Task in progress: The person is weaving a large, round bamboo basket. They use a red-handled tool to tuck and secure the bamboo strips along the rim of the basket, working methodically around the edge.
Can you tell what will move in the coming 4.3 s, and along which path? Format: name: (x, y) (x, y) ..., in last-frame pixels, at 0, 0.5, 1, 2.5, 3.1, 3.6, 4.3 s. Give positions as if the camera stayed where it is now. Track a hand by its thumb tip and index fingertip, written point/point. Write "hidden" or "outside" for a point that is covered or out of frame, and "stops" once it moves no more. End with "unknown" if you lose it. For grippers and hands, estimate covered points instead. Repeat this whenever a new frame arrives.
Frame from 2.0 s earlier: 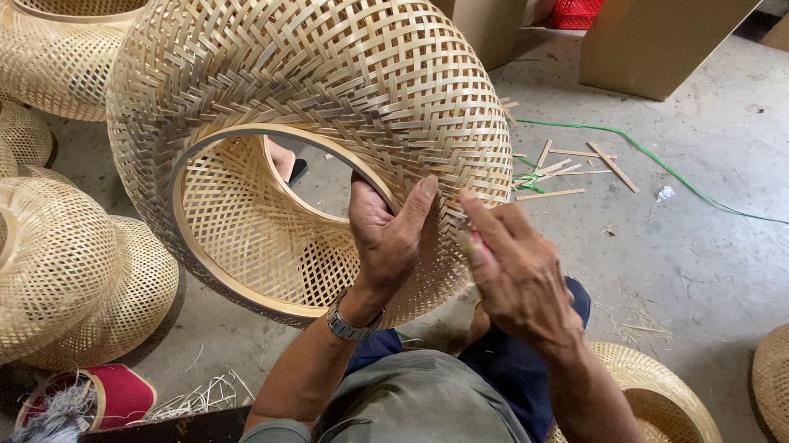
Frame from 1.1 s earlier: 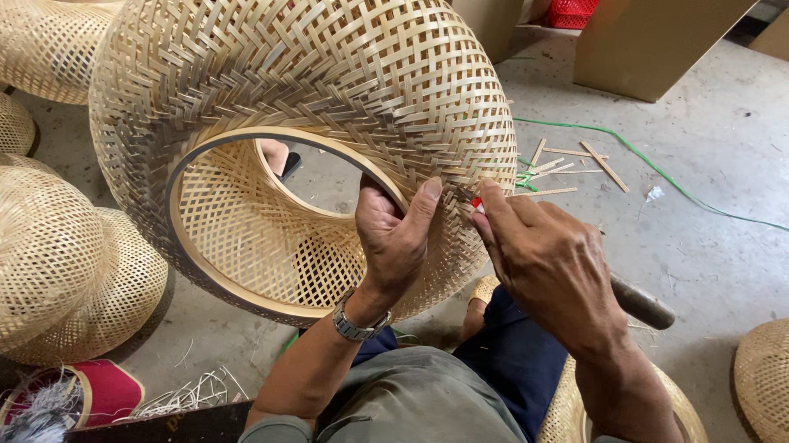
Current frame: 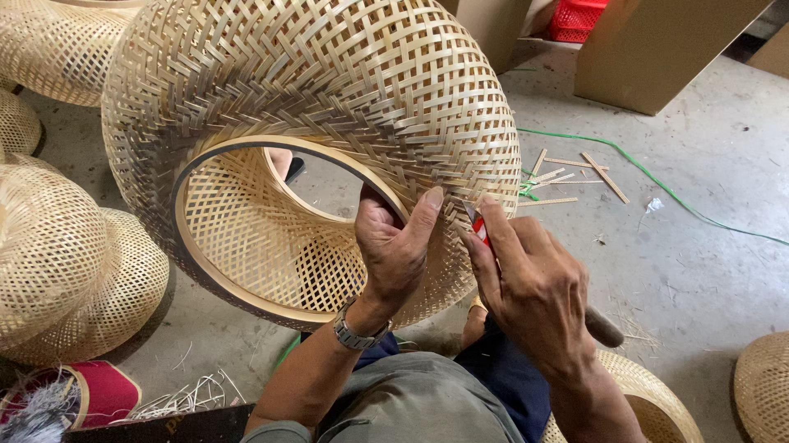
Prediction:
large round woven bamboo basket: (311, 153) (306, 154) (312, 156) (294, 153) (291, 155) (294, 157) (308, 158)
red-handled knife tool: (533, 271) (501, 227) (510, 229) (479, 244) (496, 221) (501, 237) (539, 260)
left hand: (434, 196)/(431, 190) (432, 198)/(428, 187) (405, 189)/(413, 168) (404, 147)/(409, 146) (390, 151)/(400, 152) (393, 168)/(403, 154) (424, 188)/(440, 203)
right hand: (466, 240)/(487, 198) (452, 227)/(464, 190) (459, 231)/(469, 204) (422, 234)/(443, 174) (489, 220)/(493, 176) (474, 221)/(480, 171) (473, 227)/(477, 213)

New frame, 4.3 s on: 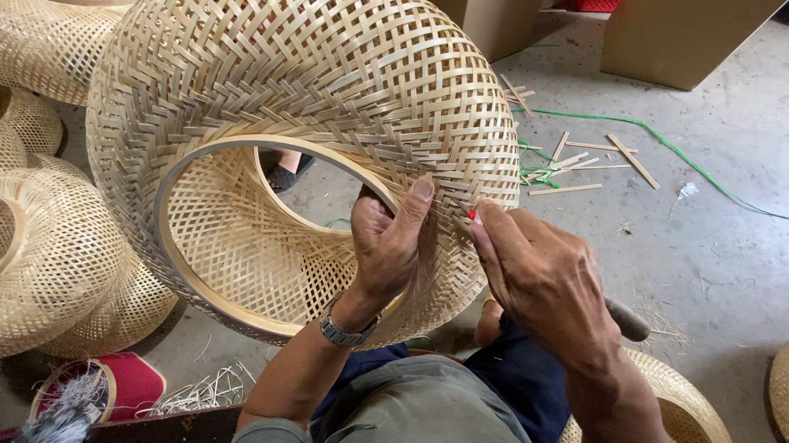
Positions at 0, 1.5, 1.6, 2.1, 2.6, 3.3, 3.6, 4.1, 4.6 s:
red-handled knife tool: (545, 265) (515, 262) (508, 251) (505, 241) (523, 227) (551, 262) (553, 260) (522, 254) (514, 231)
left hand: (423, 189)/(440, 204) (419, 186)/(427, 216) (419, 192)/(428, 218) (420, 192)/(426, 232) (434, 175)/(437, 212) (443, 179)/(450, 205) (441, 183)/(448, 209) (443, 187)/(448, 180) (448, 191)/(453, 188)
right hand: (475, 230)/(479, 214) (461, 249)/(483, 207) (450, 244)/(473, 203) (451, 233)/(464, 205) (507, 218)/(502, 196) (485, 225)/(505, 228) (489, 221)/(504, 224) (473, 241)/(492, 211) (460, 229)/(476, 189)

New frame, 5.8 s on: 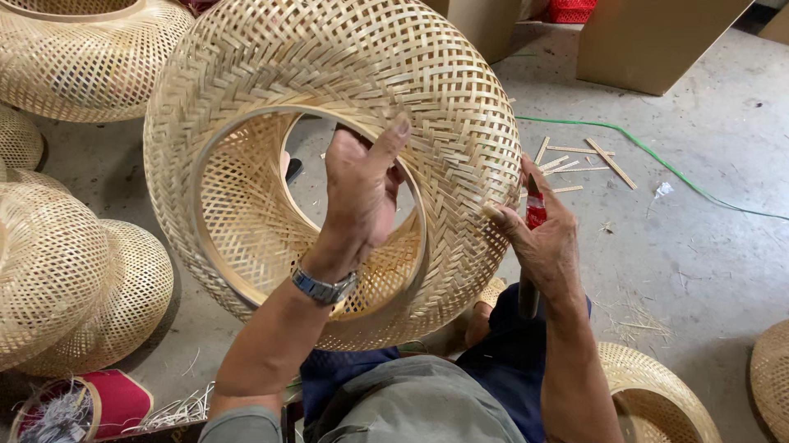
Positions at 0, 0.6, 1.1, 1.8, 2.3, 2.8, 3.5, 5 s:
large round woven bamboo basket: (332, 162) (315, 156) (314, 160) (306, 162) (307, 160) (298, 160) (289, 159) (283, 159)
red-handled knife tool: (533, 241) (543, 240) (509, 264) (520, 265) (516, 265) (509, 262) (485, 221) (521, 249)
left hand: (402, 122)/(384, 130) (403, 142)/(390, 109) (399, 156)/(394, 135) (407, 162)/(408, 147) (406, 164)/(408, 154) (419, 173)/(405, 153) (418, 175)/(405, 161) (410, 173)/(406, 175)
right hand: (487, 211)/(524, 158) (525, 201)/(519, 202) (462, 236)/(462, 218) (454, 228)/(470, 227) (455, 224)/(469, 222) (455, 224)/(467, 208) (436, 223)/(449, 193) (452, 219)/(470, 221)

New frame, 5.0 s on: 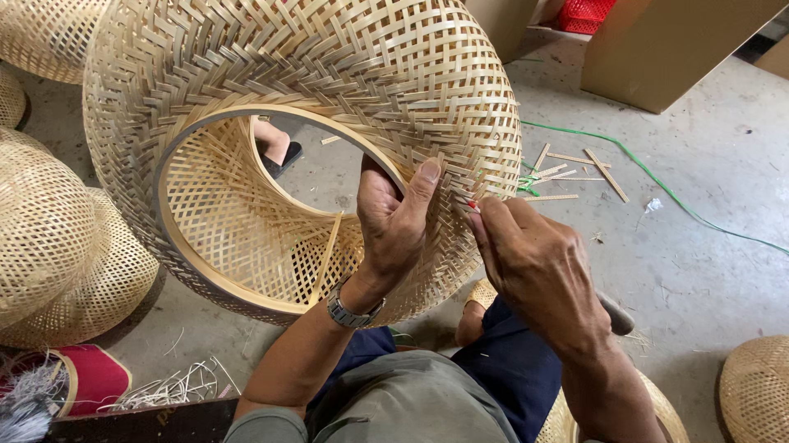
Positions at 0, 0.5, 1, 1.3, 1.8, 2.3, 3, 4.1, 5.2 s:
large round woven bamboo basket: (301, 143) (305, 143) (304, 144) (302, 144) (302, 143) (307, 143) (305, 143) (309, 145) (334, 138)
red-handled knife tool: (538, 256) (533, 260) (530, 259) (507, 227) (500, 219) (522, 214) (544, 257) (503, 222) (532, 207)
left hand: (431, 169)/(425, 170) (426, 169)/(427, 165) (434, 171)/(423, 165) (431, 174)/(426, 165) (430, 176)/(424, 161) (427, 170)/(424, 179) (434, 180)/(422, 191) (443, 176)/(445, 170) (420, 107)/(412, 90)
right hand: (470, 220)/(487, 223) (473, 213)/(488, 218) (476, 217)/(485, 204) (459, 224)/(474, 189) (453, 217)/(468, 190) (505, 209)/(504, 188) (482, 217)/(491, 219) (460, 212)/(473, 185) (536, 194)/(519, 163)

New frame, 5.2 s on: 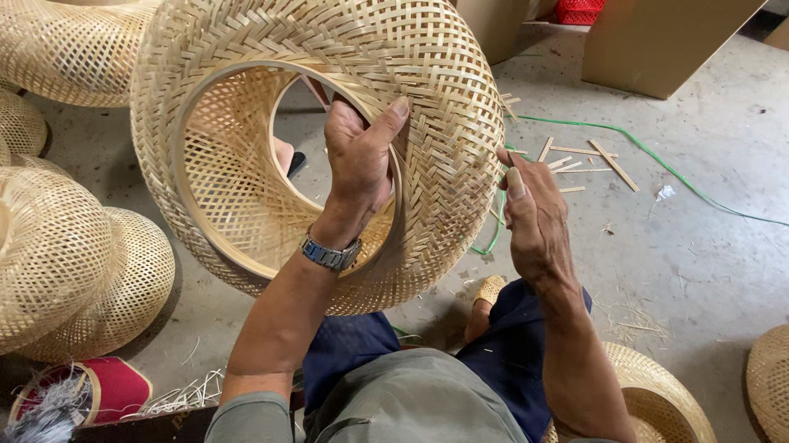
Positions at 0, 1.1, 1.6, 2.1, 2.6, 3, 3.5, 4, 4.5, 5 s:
large round woven bamboo basket: (317, 138) (287, 134) (293, 134) (292, 137) (289, 135) (284, 136) (303, 139) (286, 140) (268, 131) (253, 134)
red-handled knife tool: (518, 191) (508, 233) (500, 238) (479, 205) (476, 203) (472, 207) (514, 222) (508, 224) (501, 225) (503, 232)
left hand: (399, 101)/(389, 85) (406, 155)/(398, 133) (421, 166)/(400, 141) (420, 164)/(400, 146) (419, 167)/(400, 146) (419, 159)/(404, 143) (337, 121)/(352, 136) (396, 103)/(364, 64) (399, 130)/(387, 119) (405, 141)/(408, 138)
right hand: (518, 177)/(503, 148) (449, 202)/(465, 203) (449, 206)/(461, 189) (437, 206)/(449, 170) (435, 203)/(448, 175) (433, 207)/(446, 182) (473, 202)/(510, 143) (503, 187)/(500, 163) (467, 203)/(468, 183) (450, 201)/(457, 186)

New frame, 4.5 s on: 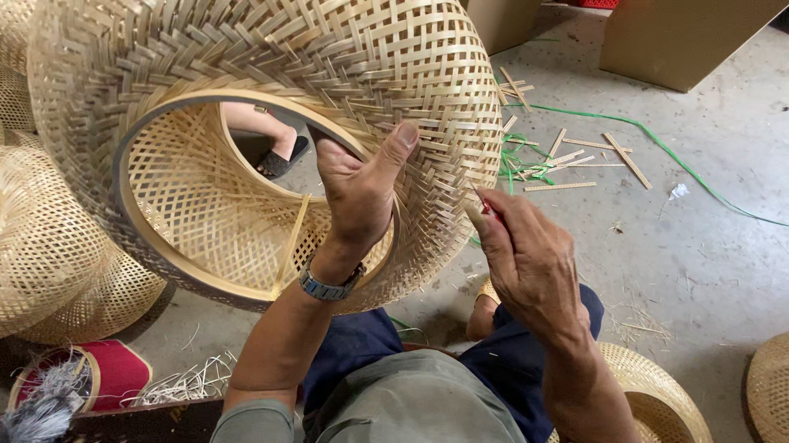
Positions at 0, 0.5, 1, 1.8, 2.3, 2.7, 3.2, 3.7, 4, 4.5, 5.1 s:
large round woven bamboo basket: (266, 130) (249, 134) (252, 132) (252, 131) (251, 132) (238, 133) (242, 133) (280, 145) (279, 148) (281, 143) (271, 131)
red-handled knife tool: (512, 240) (513, 248) (514, 250) (510, 241) (514, 240) (509, 247) (495, 245) (546, 210) (548, 202) (606, 161) (514, 229)
left hand: (407, 133)/(394, 121) (413, 146)/(416, 143) (413, 147)/(414, 138) (410, 130)/(402, 120) (414, 133)/(406, 119) (419, 135)/(418, 125) (414, 135)/(418, 132) (411, 121)/(398, 95) (408, 126)/(395, 100) (406, 123)/(395, 100) (408, 134)/(411, 134)
right hand: (477, 214)/(478, 192) (459, 212)/(466, 195) (458, 207)/(468, 195) (445, 219)/(465, 158) (443, 213)/(447, 167) (442, 209)/(451, 170) (436, 222)/(443, 181) (457, 219)/(439, 154) (458, 212)/(429, 175) (572, 136)/(593, 129) (469, 204)/(472, 182)

